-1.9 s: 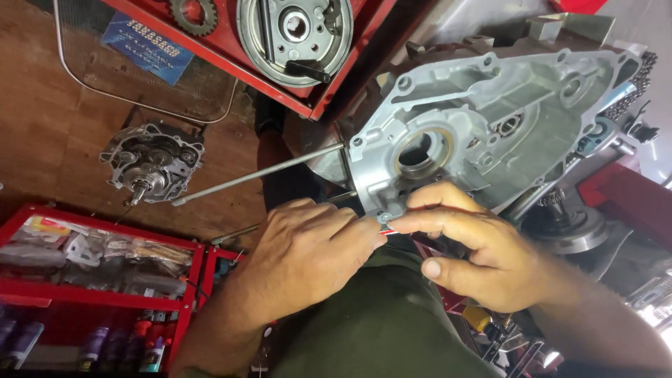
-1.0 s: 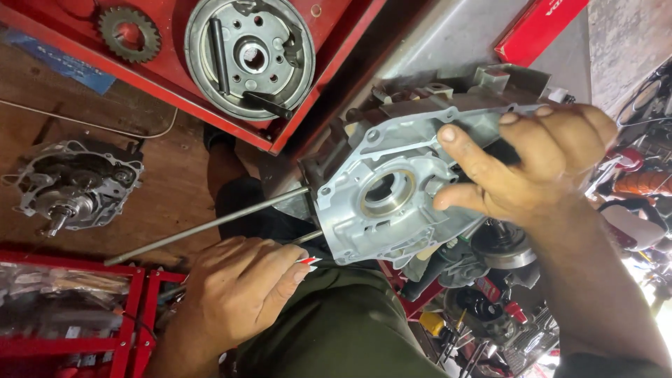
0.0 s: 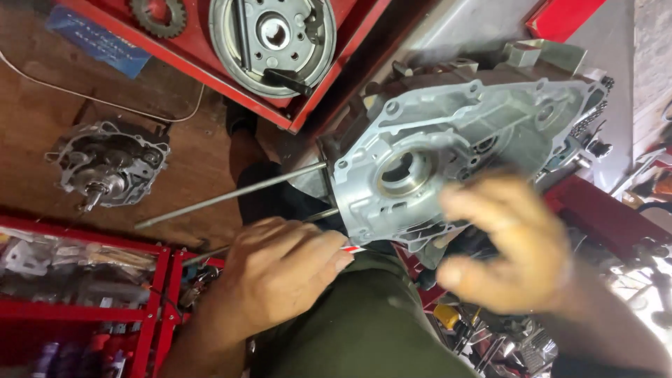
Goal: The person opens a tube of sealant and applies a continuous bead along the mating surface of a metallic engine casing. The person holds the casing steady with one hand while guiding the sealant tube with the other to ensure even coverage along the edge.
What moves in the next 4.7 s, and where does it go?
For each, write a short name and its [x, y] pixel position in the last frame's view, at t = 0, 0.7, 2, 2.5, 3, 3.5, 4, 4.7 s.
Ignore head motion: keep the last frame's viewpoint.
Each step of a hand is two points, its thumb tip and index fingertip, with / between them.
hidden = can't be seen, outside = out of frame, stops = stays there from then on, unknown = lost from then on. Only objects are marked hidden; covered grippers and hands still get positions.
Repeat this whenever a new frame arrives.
red and white sealant tube: [350, 250] [380, 259] [330, 256] stops
left hand: [347, 245]/[335, 250] [373, 255]/[350, 272] [328, 254]/[326, 247] stops
right hand: [447, 273]/[450, 197] [419, 309]/[385, 250] [484, 199]/[496, 103] [488, 193]/[498, 98] [449, 241]/[443, 136] [441, 220]/[448, 133] [435, 217]/[441, 136] [443, 204]/[456, 134]

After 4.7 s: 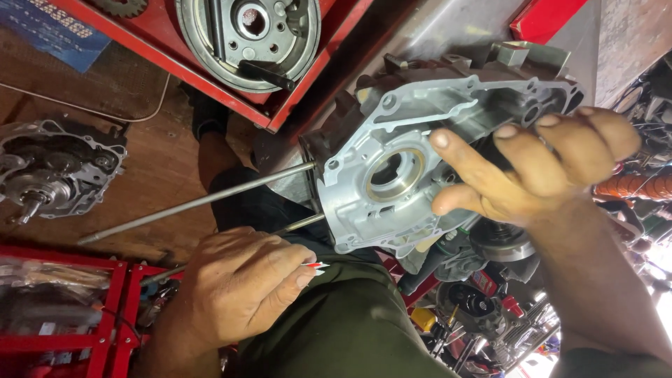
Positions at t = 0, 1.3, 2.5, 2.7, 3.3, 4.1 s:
red and white sealant tube: [314, 267] [315, 267] [366, 291] [374, 294] [298, 275] [298, 277]
left hand: [312, 265]/[307, 256] [310, 267]/[309, 257] [361, 285]/[332, 305] [364, 287]/[343, 307] [291, 277]/[290, 266] [290, 280]/[291, 266]
right hand: [430, 207]/[444, 134] [441, 223]/[456, 133] [418, 341]/[389, 265] [415, 348]/[379, 281] [443, 244]/[458, 134] [445, 239]/[465, 143]

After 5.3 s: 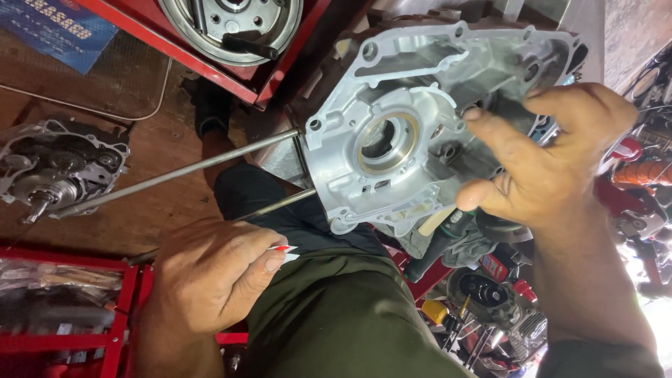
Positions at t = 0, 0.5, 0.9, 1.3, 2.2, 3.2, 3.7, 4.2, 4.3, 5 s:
red and white sealant tube: [285, 251] [284, 253] [282, 251] [282, 251] [340, 263] [288, 245] [287, 251] [285, 250] [287, 251] [371, 267]
left hand: [276, 252]/[278, 242] [277, 254]/[279, 243] [274, 253]/[275, 242] [274, 252]/[277, 238] [339, 260]/[331, 264] [279, 248]/[280, 239] [279, 251]/[279, 244] [276, 250]/[278, 242] [278, 252]/[279, 244] [363, 256]/[340, 285]
right hand: [461, 217]/[477, 111] [467, 212]/[478, 118] [447, 208]/[473, 121] [439, 217]/[475, 124] [429, 298]/[412, 212] [435, 194]/[471, 131] [432, 193]/[462, 137] [436, 223]/[458, 138] [442, 217]/[467, 134] [401, 294]/[378, 255]

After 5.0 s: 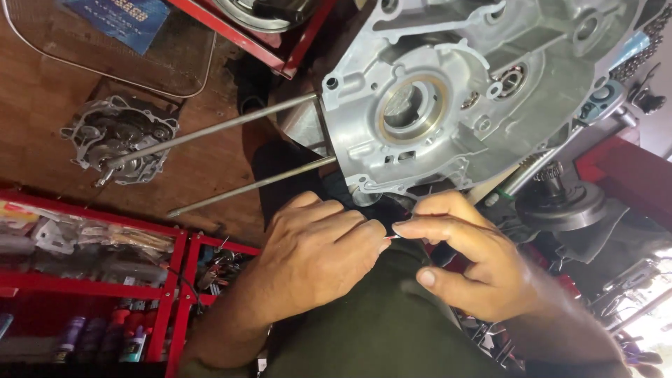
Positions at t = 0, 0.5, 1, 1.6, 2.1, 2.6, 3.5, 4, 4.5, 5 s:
red and white sealant tube: [391, 237] [373, 225] [301, 218] [297, 215] [299, 217] [298, 217] [300, 216] [297, 227] outside outside
left hand: [383, 226]/[358, 253] [372, 224]/[354, 242] [294, 212]/[296, 213] [290, 207]/[293, 212] [292, 211]/[293, 210] [292, 212]/[294, 211] [292, 217]/[295, 211] [294, 212]/[300, 205] outside outside
right hand: [421, 269]/[401, 229] [465, 279]/[431, 216] [507, 193]/[515, 90] [476, 189]/[527, 88] [466, 202]/[502, 101] [468, 200]/[512, 91] [472, 179]/[510, 102] [478, 216]/[517, 167] outside/[451, 339] outside/[474, 371]

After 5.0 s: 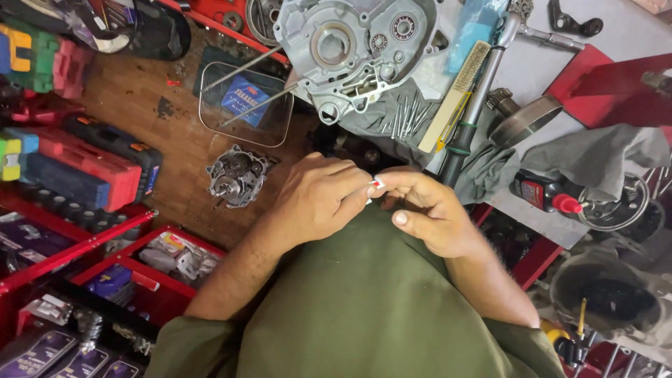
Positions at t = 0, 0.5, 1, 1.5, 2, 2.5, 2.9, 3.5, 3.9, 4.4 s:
red and white sealant tube: [375, 186] [279, 120] [252, 81] [245, 82] stops
left hand: [369, 188]/[365, 196] [278, 107]/[282, 113] [249, 77]/[250, 87] [242, 78]/[243, 90] stops
right hand: [393, 219]/[379, 178] [367, 115]/[380, 72] [297, 39]/outside [306, 33]/outside [301, 26]/outside [304, 28]/outside [313, 30]/outside [306, 22]/outside [305, 25]/outside [311, 32]/outside

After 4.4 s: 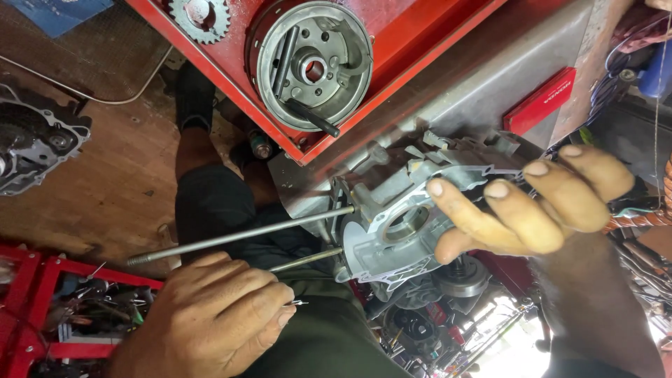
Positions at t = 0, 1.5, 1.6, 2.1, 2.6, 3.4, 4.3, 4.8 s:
red and white sealant tube: [295, 303] [294, 301] [294, 301] [293, 302] [293, 301] [297, 302] [382, 324] [310, 301]
left hand: [293, 304]/[285, 299] [294, 305]/[288, 295] [294, 304]/[288, 294] [292, 304]/[288, 294] [289, 307]/[287, 293] [295, 305]/[291, 294] [373, 318]/[357, 336] [307, 297]/[303, 299]
right hand: [433, 263]/[437, 185] [428, 293]/[439, 182] [437, 293]/[449, 184] [443, 257]/[462, 163] [451, 257]/[469, 166] [455, 248]/[477, 167] [422, 356]/[384, 307] [450, 263]/[465, 168]

